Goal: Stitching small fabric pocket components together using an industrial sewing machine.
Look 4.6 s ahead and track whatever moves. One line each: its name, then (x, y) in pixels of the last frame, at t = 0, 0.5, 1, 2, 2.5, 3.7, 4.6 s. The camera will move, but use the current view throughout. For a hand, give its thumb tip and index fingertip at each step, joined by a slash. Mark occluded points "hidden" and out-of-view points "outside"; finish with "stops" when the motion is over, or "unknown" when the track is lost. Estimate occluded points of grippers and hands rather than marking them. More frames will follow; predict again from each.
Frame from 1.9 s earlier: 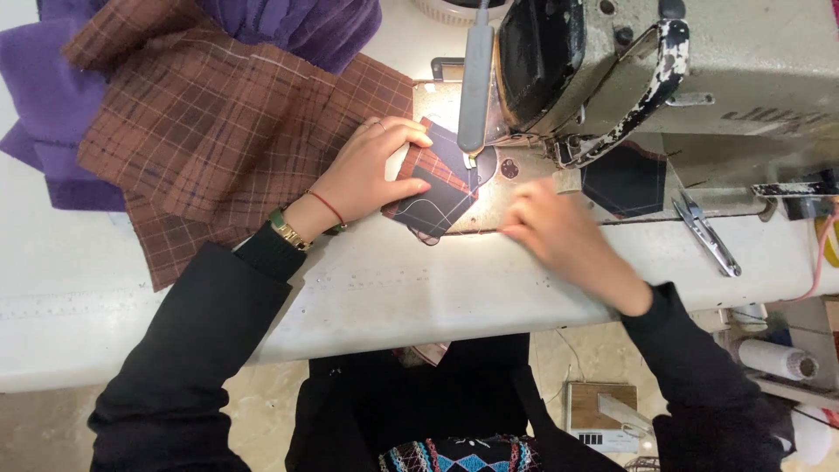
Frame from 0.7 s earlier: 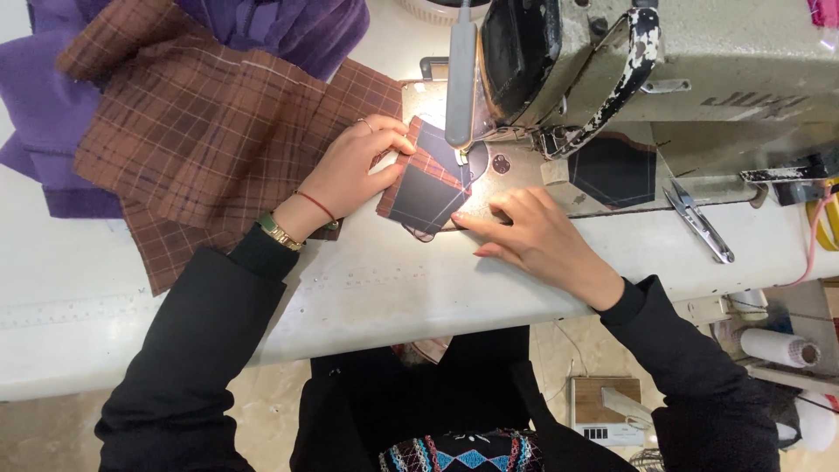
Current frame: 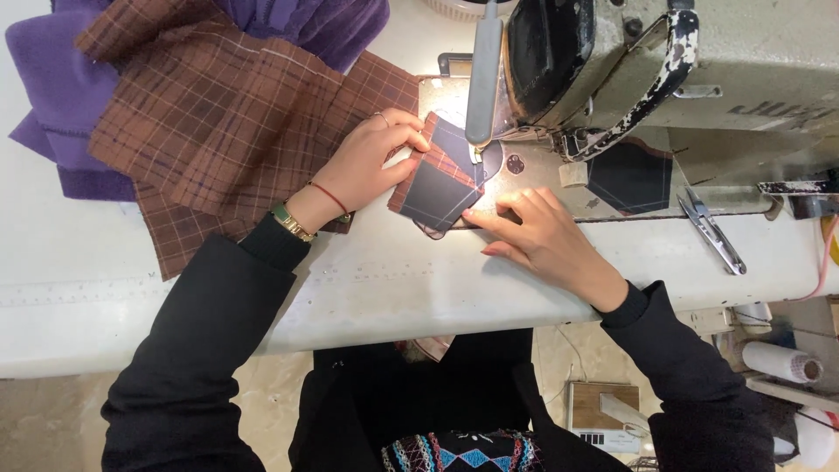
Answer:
plaid pocket piece with dark template: (439, 176) (441, 176) (442, 178) (448, 179) (453, 168) (449, 156) (451, 151)
left hand: (414, 162)/(425, 153) (421, 167)/(423, 151) (421, 157)/(439, 136) (453, 206)/(458, 154) (453, 204)/(469, 196) (458, 222)/(470, 207) (455, 213)/(470, 199)
right hand: (486, 252)/(469, 214) (483, 253)/(468, 217) (483, 253)/(468, 220) (485, 260)/(465, 224) (484, 262)/(464, 222) (485, 246)/(489, 213) outside

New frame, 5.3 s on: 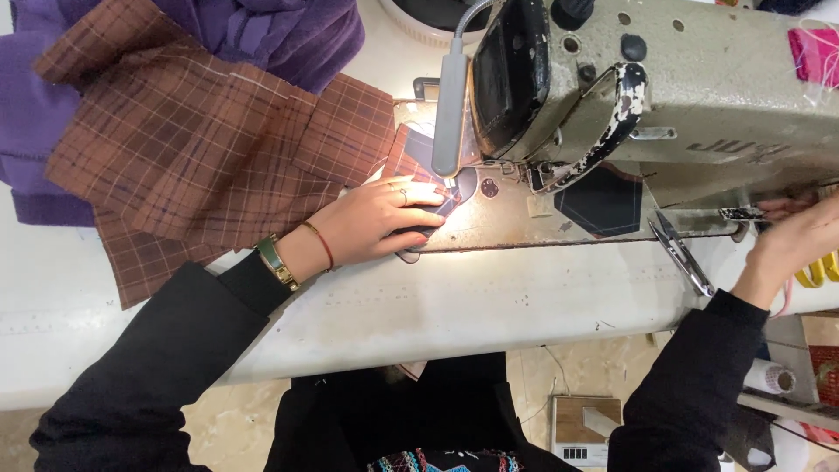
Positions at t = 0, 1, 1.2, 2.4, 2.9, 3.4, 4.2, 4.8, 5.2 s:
plaid pocket piece with dark template: (422, 174) (419, 167) (418, 167) (418, 160) (418, 159) (418, 157) (418, 158) (417, 159) (408, 170)
left hand: (427, 238)/(442, 224) (429, 231)/(441, 216) (429, 229)/(442, 215) (427, 223)/(437, 210) (419, 214)/(434, 207) (416, 214)/(434, 207) (422, 214)/(437, 206) (424, 212)/(439, 199) (465, 283)/(466, 238)
right hand: outside/(798, 208) (476, 233)/(480, 212) (477, 232)/(474, 204) (482, 227)/(470, 197) (481, 223)/(471, 196) (483, 224)/(472, 198) (483, 222)/(472, 198) (496, 231)/(498, 224) (468, 253)/(469, 253)

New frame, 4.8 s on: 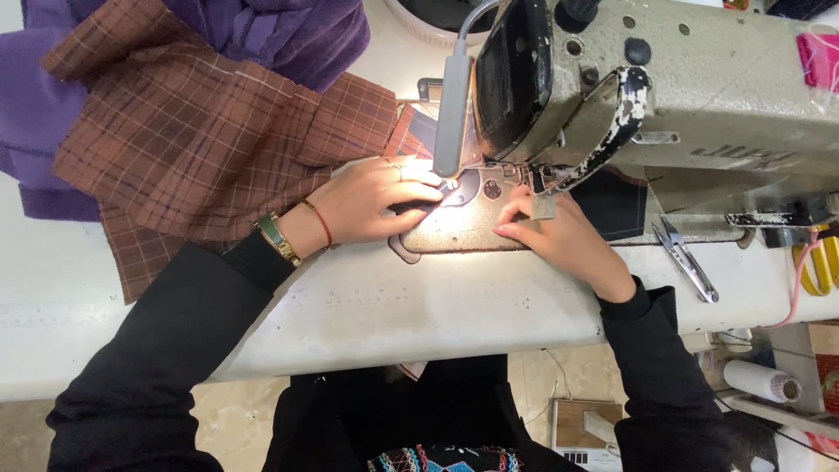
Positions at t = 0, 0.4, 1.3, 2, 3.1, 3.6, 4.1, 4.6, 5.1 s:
left hand: (426, 210)/(441, 198) (465, 282)/(467, 237) (420, 260)/(405, 263) (421, 235)/(405, 239) (430, 125)/(438, 115) (460, 145)/(456, 118) (395, 155)/(395, 154) (408, 125)/(400, 137) (391, 115)/(397, 142)
right hand: (498, 231)/(500, 224) (470, 252)/(470, 252) (448, 247)/(444, 249) (457, 231)/(453, 230) (478, 185)/(467, 181) (476, 182)/(471, 184) (463, 170)/(476, 189) (466, 174)/(482, 192) (474, 181)/(465, 181)

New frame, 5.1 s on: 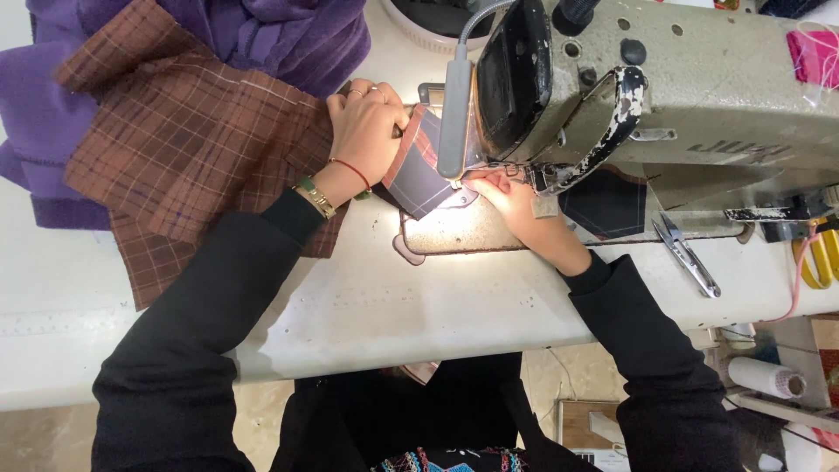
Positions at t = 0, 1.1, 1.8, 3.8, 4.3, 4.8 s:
left hand: (391, 120)/(398, 146) (400, 124)/(407, 135) (394, 152)/(395, 148) (391, 145)/(396, 137) (381, 143)/(388, 150) (402, 207)/(387, 206)
right hand: (475, 182)/(466, 183) (478, 180)/(480, 178) (474, 181)/(486, 192) unknown

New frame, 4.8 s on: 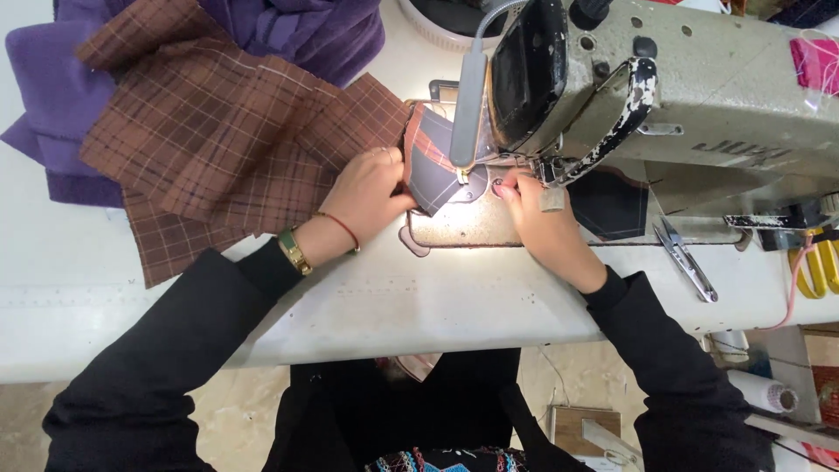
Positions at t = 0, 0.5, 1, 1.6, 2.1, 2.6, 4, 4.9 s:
plaid pocket piece with dark template: (431, 160) (423, 160) (423, 160) (423, 160) (431, 164) (457, 214) (457, 198) (461, 194)
left hand: (410, 198)/(396, 196) (458, 239)/(443, 242) (459, 219)/(453, 222) (455, 213)/(453, 209) (407, 196)/(397, 204) (457, 195)/(464, 204) (441, 174)/(433, 150) (476, 233)/(470, 203)
right hand: (499, 194)/(506, 194) (481, 215)/(478, 212) (470, 233)/(464, 228) (473, 218)/(478, 216) (496, 224)/(498, 225) (492, 217)/(492, 215) (464, 228)/(468, 223) (453, 242)/(457, 238)

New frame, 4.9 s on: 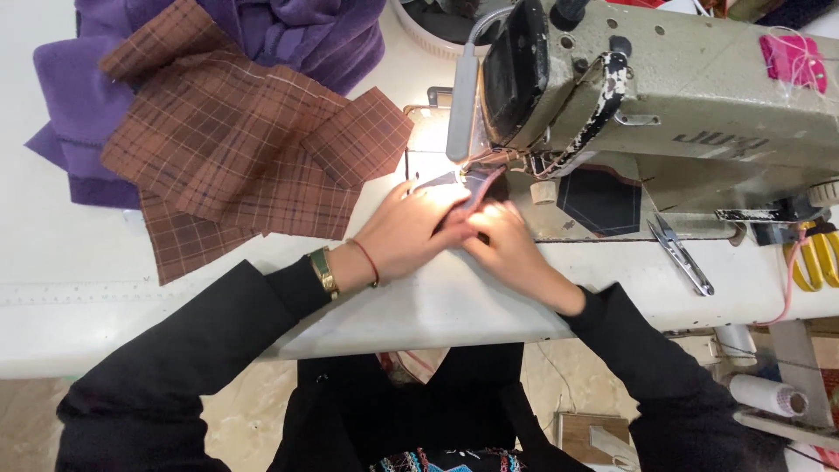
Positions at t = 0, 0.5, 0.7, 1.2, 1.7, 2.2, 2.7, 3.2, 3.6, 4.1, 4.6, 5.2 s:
plaid pocket piece with dark template: (459, 191) (431, 186) stops
left hand: (473, 227)/(468, 200) (392, 164)/(424, 159) (418, 182)/(437, 168) (436, 227)/(443, 214) (423, 215)/(434, 205) (419, 209)/(424, 191) (435, 227)/(429, 220) (364, 150)/(363, 127) (413, 184)/(427, 184) (430, 223)/(428, 218) (439, 235)/(428, 225) (448, 247)/(445, 228)
right hand: (452, 238)/(456, 234) (485, 236)/(483, 210) (485, 226)/(484, 209) (482, 229)/(477, 213) (479, 229)/(472, 216) (479, 229)/(474, 215) (476, 225)/(470, 209) (476, 229)/(472, 216) (479, 227)/(474, 213) (480, 236)/(474, 225) (478, 248)/(470, 234) (478, 243)/(474, 231)

